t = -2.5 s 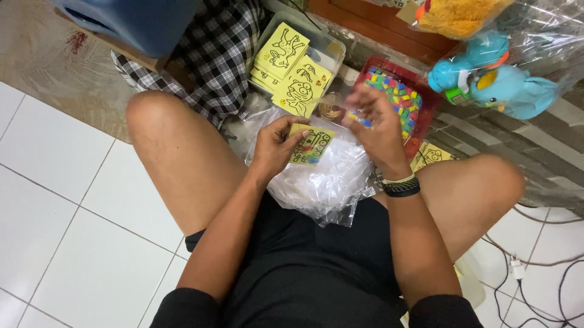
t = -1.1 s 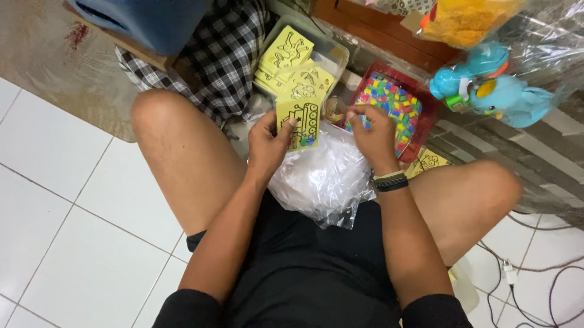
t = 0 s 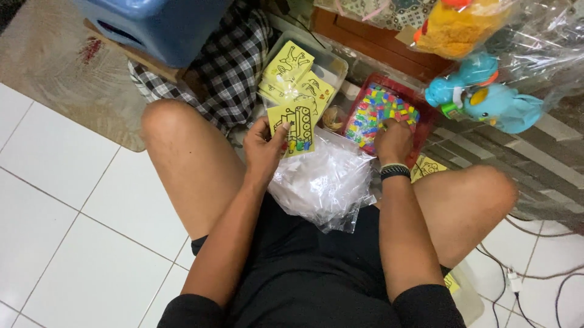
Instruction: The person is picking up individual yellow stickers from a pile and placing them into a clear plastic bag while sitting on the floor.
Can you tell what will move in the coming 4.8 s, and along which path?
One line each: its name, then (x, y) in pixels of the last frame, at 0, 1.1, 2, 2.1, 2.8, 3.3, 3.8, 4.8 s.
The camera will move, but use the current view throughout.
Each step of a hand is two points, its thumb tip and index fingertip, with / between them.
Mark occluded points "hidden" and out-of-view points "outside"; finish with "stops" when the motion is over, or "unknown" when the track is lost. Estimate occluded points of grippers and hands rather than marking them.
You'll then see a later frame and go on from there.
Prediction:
yellow tank sticker in clear bag with colored pieces: (293, 129) (297, 133) (303, 135) (306, 134) (311, 151) (308, 146) (309, 148) (411, 123)
left hand: (288, 125)/(285, 124) (290, 130)/(289, 126) (295, 132)/(294, 128) (297, 131)/(295, 125) (298, 136)/(285, 103) (304, 138)/(302, 111) (303, 137)/(299, 133) (294, 136)/(297, 140)
right hand: (382, 130)/(383, 124) (335, 129)/(334, 128) (339, 120)/(341, 109) (338, 123)/(338, 113) (333, 124)/(329, 133) (327, 135)/(335, 109) (323, 136)/(326, 132) (435, 129)/(444, 128)

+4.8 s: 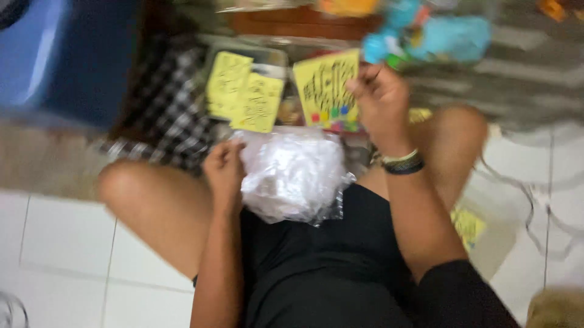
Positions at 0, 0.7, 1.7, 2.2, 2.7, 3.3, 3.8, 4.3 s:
yellow tank sticker in clear bag with colored pieces: (328, 90) (506, 267) hidden hidden hidden hidden hidden hidden
left hand: (237, 147)/(242, 149) (261, 136)/(264, 138) (262, 155)/(259, 148) (249, 150)/(246, 142) (231, 136)/(228, 131) (271, 163)/(264, 136) (276, 163)/(259, 130) (264, 155)/(257, 145)
right hand: (353, 86)/(359, 81) (509, 281)/(511, 283) (517, 125)/(516, 133) (286, 124)/(290, 112) (288, 161)/(293, 136) (275, 142)/(269, 137) (273, 131)/(264, 128) (286, 131)/(278, 130)

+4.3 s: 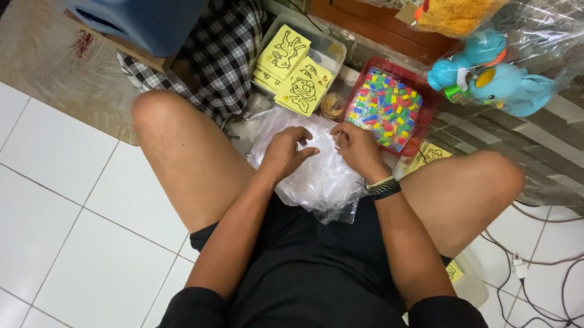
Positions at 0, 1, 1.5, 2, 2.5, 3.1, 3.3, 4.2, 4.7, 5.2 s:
yellow fish sticker: (304, 87) (304, 87) (304, 87) (304, 87) (304, 87) (304, 87) (308, 89) (349, 91) (373, 103) (358, 104)
small clear plastic bag: hidden (312, 148) (317, 141) (357, 107) (296, 130) (274, 97) (273, 114) (280, 132) (311, 141) (319, 150)
left hand: (313, 153)/(310, 141) (316, 139)/(307, 117) (307, 135)/(307, 127) (310, 154)/(311, 141) (283, 113)/(283, 107) (263, 102)/(251, 90) (270, 107)/(258, 94) (281, 119)/(273, 107) (312, 135)/(307, 122) (321, 152)/(321, 135)
right hand: (341, 138)/(333, 135) (318, 139)/(315, 134) (333, 129)/(335, 118) (371, 111)/(371, 114) (305, 146)/(310, 133) (317, 124)/(314, 119) (305, 118)/(308, 97) (361, 100)/(358, 97) (412, 100)/(404, 92) (385, 101)/(389, 96)

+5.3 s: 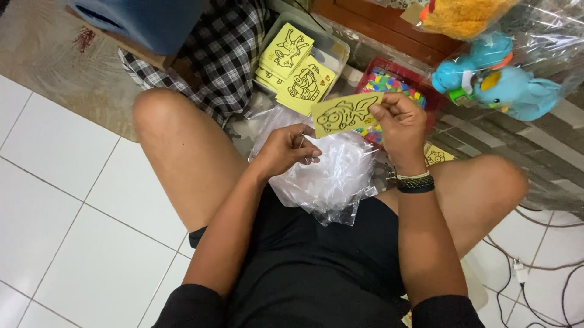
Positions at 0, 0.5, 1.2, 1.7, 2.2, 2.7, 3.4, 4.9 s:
yellow fish sticker: (347, 114) (343, 118) (335, 130) (331, 131) (327, 133) (321, 134) (313, 149) (305, 143)
small clear plastic bag: (315, 150) (313, 155) (312, 158) (310, 159) (311, 158) (311, 155) (311, 151) (307, 141)
left hand: (315, 155)/(315, 138) (310, 156)/(319, 137) (310, 153)/(317, 129) (309, 153)/(313, 125) (307, 148)/(312, 128) (306, 146)/(309, 130) (307, 145)/(310, 139) (300, 133)/(301, 127)
right hand: (370, 107)/(374, 102) (368, 104)/(368, 99) (353, 110)/(350, 102) (349, 112)/(347, 105) (343, 118)/(342, 110) (328, 132)/(329, 113) (321, 152)/(315, 122) (368, 113)/(381, 99)

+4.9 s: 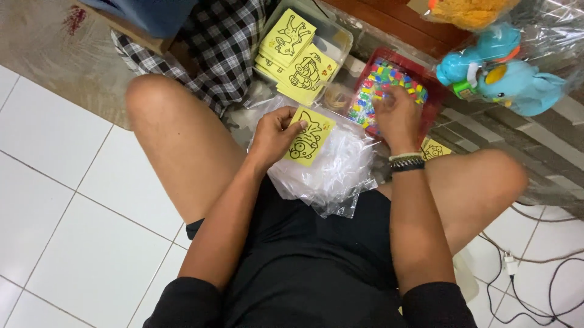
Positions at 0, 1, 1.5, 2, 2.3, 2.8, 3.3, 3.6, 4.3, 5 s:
small clear plastic bag: (310, 135) (314, 134) (321, 137) (318, 137) (321, 132) (323, 129) (315, 130) (321, 125) (311, 134) (311, 134)
small packet of colored pieces: hidden (372, 103) (344, 124) (333, 128) (329, 133) (316, 140) (302, 148) (314, 149) (309, 148) (312, 145)
left hand: (303, 126)/(305, 120) (305, 130)/(311, 124) (310, 136)/(317, 129) (312, 135)/(318, 127) (314, 131)/(317, 122) (320, 130)/(314, 104) (306, 117)/(310, 120) (311, 120)/(304, 84) (308, 122)/(309, 110) (303, 120)/(300, 116)
right hand: (372, 108)/(385, 94) (375, 105)/(379, 101) (337, 124)/(338, 117) (336, 123)/(337, 115) (360, 100)/(368, 73) (337, 118)/(334, 118) (331, 122)/(331, 123) (343, 109)/(341, 107) (329, 123)/(328, 109) (330, 121)/(331, 117)

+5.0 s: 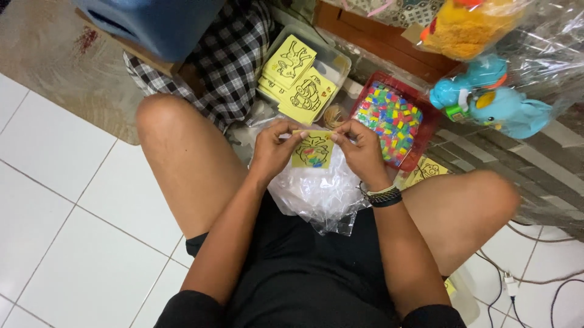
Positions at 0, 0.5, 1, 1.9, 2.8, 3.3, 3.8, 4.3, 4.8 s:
yellow fish sticker: (313, 149) (311, 142) (377, 135) (426, 316) hidden hidden hidden hidden hidden
small clear plastic bag: (313, 148) (312, 141) (380, 134) (426, 318) hidden hidden hidden hidden hidden
small packet of colored pieces: (314, 159) (316, 155) (378, 151) hidden hidden hidden hidden hidden hidden
small clear plastic bag: hidden hidden hidden hidden hidden hidden (329, 152) (354, 126) (343, 139)
left hand: (306, 135)/(303, 131) (300, 130)/(296, 128) (320, 136)/(323, 129) (341, 156)/(340, 153) (327, 187)/(332, 156) (311, 162)/(316, 155) (312, 155)/(318, 148) (313, 187)/(305, 152) (327, 140)/(334, 176)
right hand: (331, 135)/(332, 132) (331, 134)/(334, 129) (400, 134)/(404, 136) outside (577, 265)/(573, 260) (352, 140)/(342, 128) (343, 149)/(341, 142) (368, 126)/(367, 120) (353, 135)/(357, 132)

